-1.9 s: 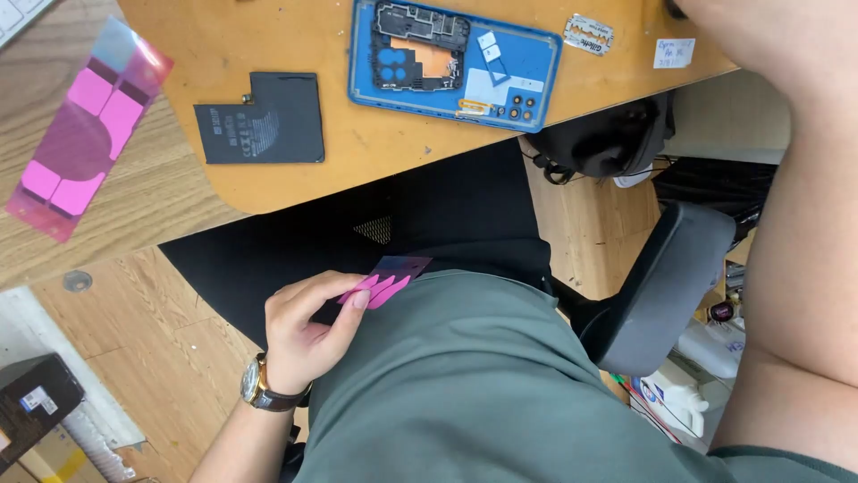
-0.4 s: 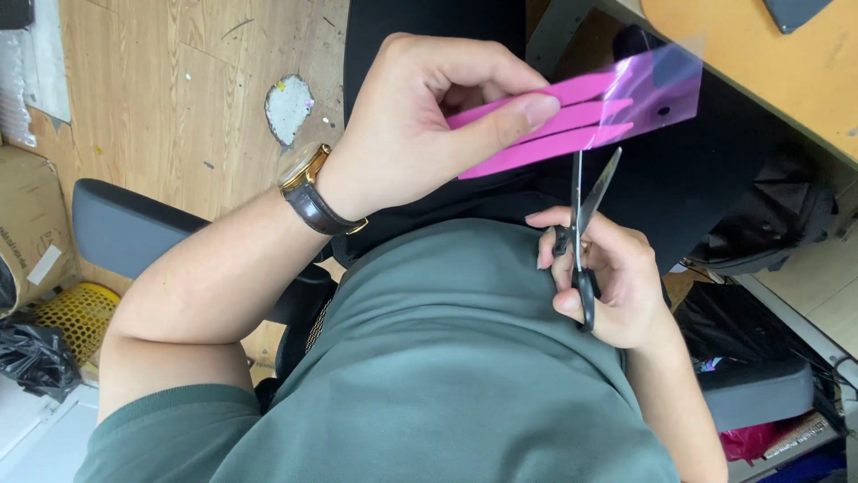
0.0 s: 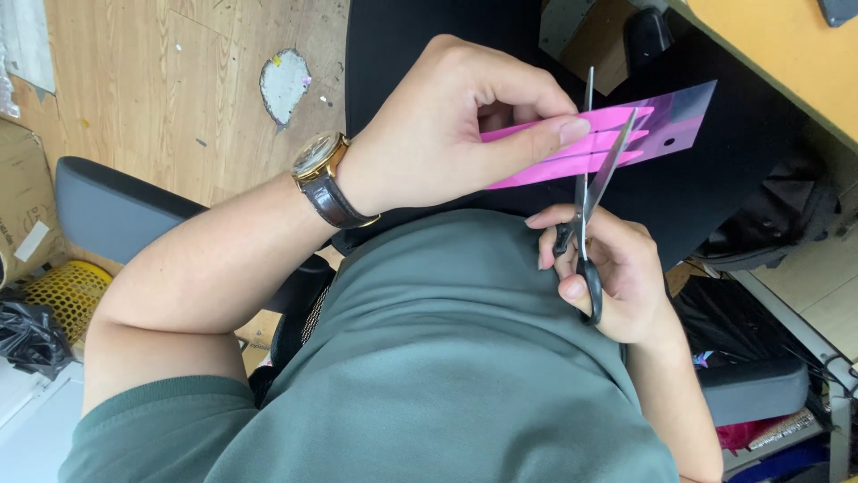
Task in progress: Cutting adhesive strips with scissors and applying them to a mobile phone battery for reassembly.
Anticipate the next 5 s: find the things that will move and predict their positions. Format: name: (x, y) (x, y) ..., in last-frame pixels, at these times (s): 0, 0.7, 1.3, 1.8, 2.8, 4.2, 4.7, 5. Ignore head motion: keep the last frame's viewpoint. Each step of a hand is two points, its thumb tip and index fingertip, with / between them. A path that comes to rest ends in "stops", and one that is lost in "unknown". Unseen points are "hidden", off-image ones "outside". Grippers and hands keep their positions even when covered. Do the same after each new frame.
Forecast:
black-handled scissors: (583, 215) (582, 216) (635, 213) (603, 202) (580, 149) outside (554, 23) outside
pink adhesive strip sheet: (590, 140) (609, 95) (706, 39) (667, 122) (648, 56) hidden outside outside
left hand: (584, 129)/(578, 152) (577, 107)/(593, 97) (600, 90)/outside (596, 116)/(626, 83) (574, 47)/(544, 44) unknown
right hand: (564, 286)/(534, 224) (549, 279)/(542, 213) (598, 279)/(571, 207) (573, 275)/(547, 216) (551, 236)/(522, 180) unknown

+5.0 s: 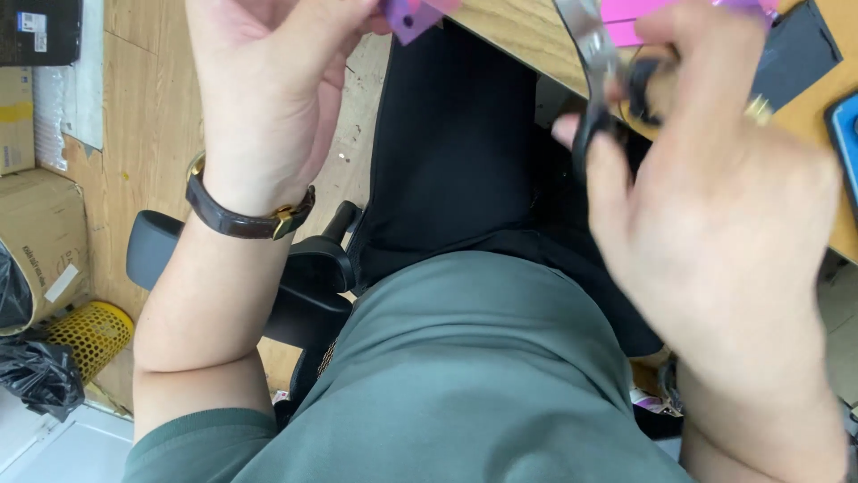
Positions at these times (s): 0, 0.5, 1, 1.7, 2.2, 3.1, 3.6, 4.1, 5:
black-handled scissors: (602, 74) (579, 6) outside outside outside outside outside (497, 209) (456, 221)
pink adhesive strip sheet: (479, 105) (476, 157) (485, 153) (624, 245) (595, 220) (398, 92) (368, 93) (347, 108) (446, 149)
right hand: (589, 107)/(664, 50) (584, 73)/(595, 93) (620, 224)/(630, 228) (716, 180)/(747, 141) (594, 236)/(600, 234) outside outside (509, 318)/(521, 198) (443, 299)/(450, 244)

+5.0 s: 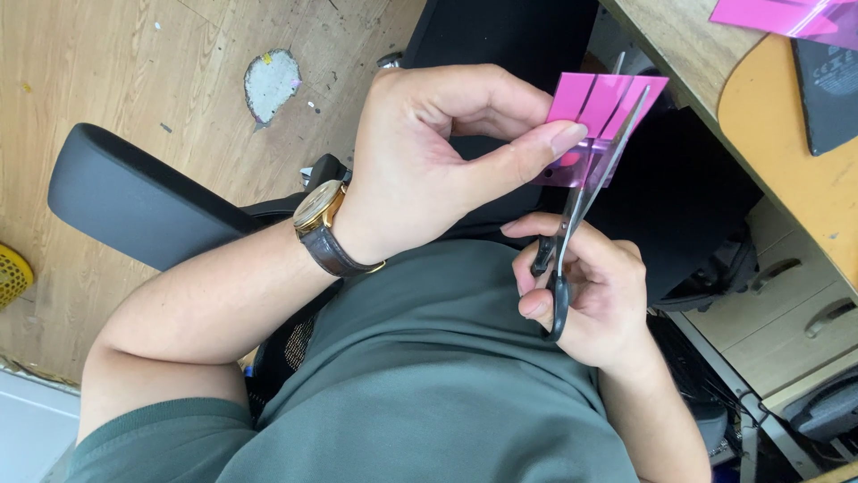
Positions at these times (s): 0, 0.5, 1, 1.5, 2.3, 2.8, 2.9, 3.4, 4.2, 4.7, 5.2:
black-handled scissors: (574, 217) (575, 208) (571, 203) (566, 203) (679, 86) (789, 75) (761, 93) (681, 136) (685, 140) (670, 136) (660, 154)
pink adhesive strip sheet: (599, 125) (598, 122) (594, 116) (584, 114) outside outside outside outside (757, 8) (746, 8) (750, 18)
left hand: (574, 143)/(566, 138) (576, 134)/(565, 137) (573, 130)/(561, 133) (566, 129)/(549, 135) outside outside outside (724, 10)/(719, 2) (721, 39)/(715, 29) (713, 31)/(707, 22) (727, 21)/(709, 35)
right hand: (524, 307)/(511, 236) (522, 299)/(513, 237) (519, 289)/(512, 236) (517, 290)/(508, 236) (604, 166)/(561, 146) (702, 171)/(607, 125) (668, 189)/(601, 134) (598, 235)/(558, 166) (590, 230)/(560, 168) (573, 221)/(555, 170) (587, 240)/(549, 180)

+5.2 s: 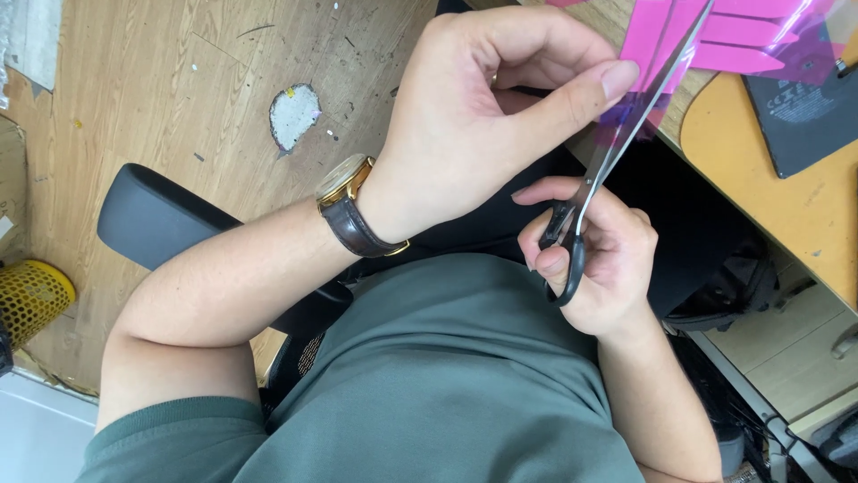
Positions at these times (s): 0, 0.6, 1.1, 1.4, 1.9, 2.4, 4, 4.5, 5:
black-handled scissors: (591, 181) (589, 179) (583, 175) (590, 163) (626, 131) (634, 197) hidden hidden hidden
pink adhesive strip sheet: (648, 74) (638, 79) (629, 78) (627, 71) (648, 53) outside (686, 4) (699, 6) (689, 274)
left hand: (626, 77)/(623, 85) (619, 83)/(613, 97) (609, 77)/(602, 93) (613, 73)/(607, 86) (626, 42)/(613, 80) outside outside (650, 45)/(658, 48) (661, 284)/(668, 282)
right hand: (546, 254)/(523, 201) (535, 252)/(522, 207) (525, 250)/(519, 208) (549, 225)/(529, 194) (584, 190)/(557, 178) (609, 277)/(630, 194) (714, 362)/(715, 360) (682, 283)/(663, 276) (647, 314)/(673, 289)

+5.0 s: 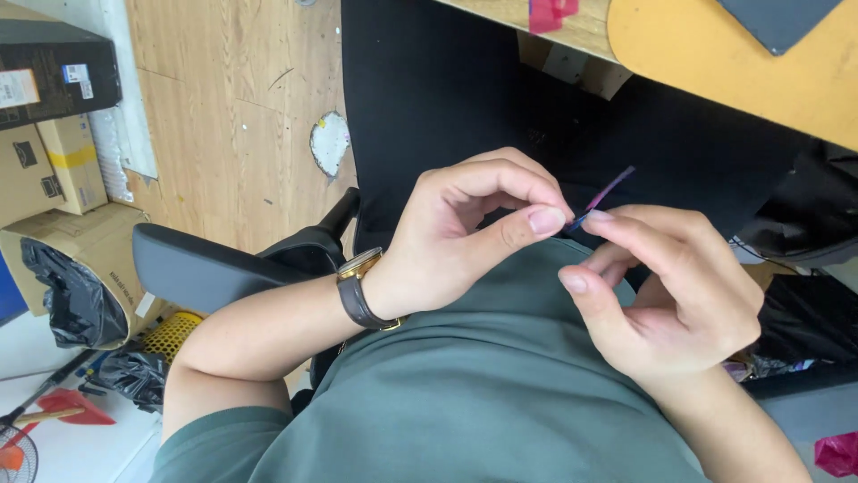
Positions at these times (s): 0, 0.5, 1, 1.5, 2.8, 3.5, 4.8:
pink adhesive strip sheet: (599, 199) (614, 240) (606, 257) (591, 243) (575, 279) (577, 283) (563, 278)
left hand: (554, 220)/(564, 215) (589, 290)/(600, 247) (581, 287)/(601, 253) (579, 280)/(585, 269) (554, 285)/(564, 282) (556, 289)/(556, 292) (551, 315)/(566, 251)
right hand: (571, 258)/(598, 221) (607, 265)/(614, 254) (610, 267)/(604, 258) (590, 256)/(589, 259) (589, 268)/(600, 274) (584, 274)/(601, 284) (601, 264)/(593, 262)

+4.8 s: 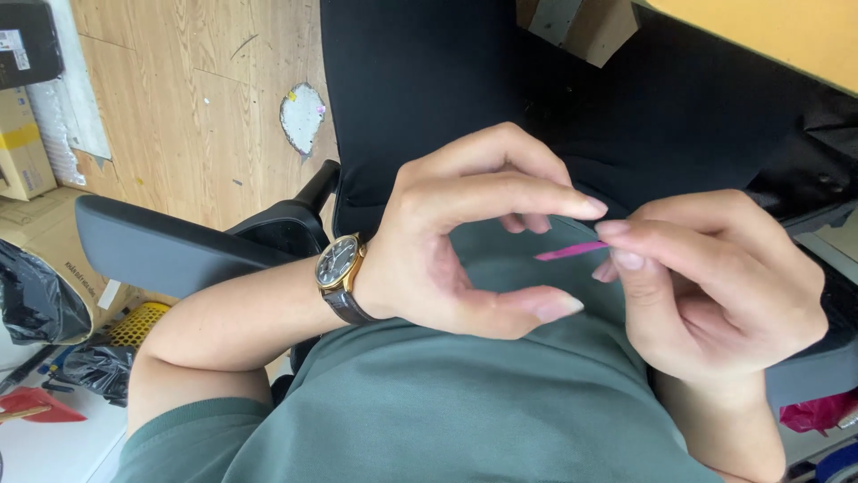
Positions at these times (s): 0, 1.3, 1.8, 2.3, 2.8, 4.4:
pink adhesive strip sheet: (579, 250) (616, 233) (609, 243) (596, 226) (573, 202) (580, 236)
left hand: (572, 292)/(593, 216) (580, 265)/(598, 226) (574, 256)/(608, 232) (578, 248)/(589, 233) (571, 227)/(575, 230) (588, 212)/(584, 228)
right hand: (624, 232)/(613, 231) (624, 221)/(639, 237) (635, 245)/(655, 227) (617, 245)/(654, 225) (571, 212)/(596, 223) (594, 219)/(604, 188)

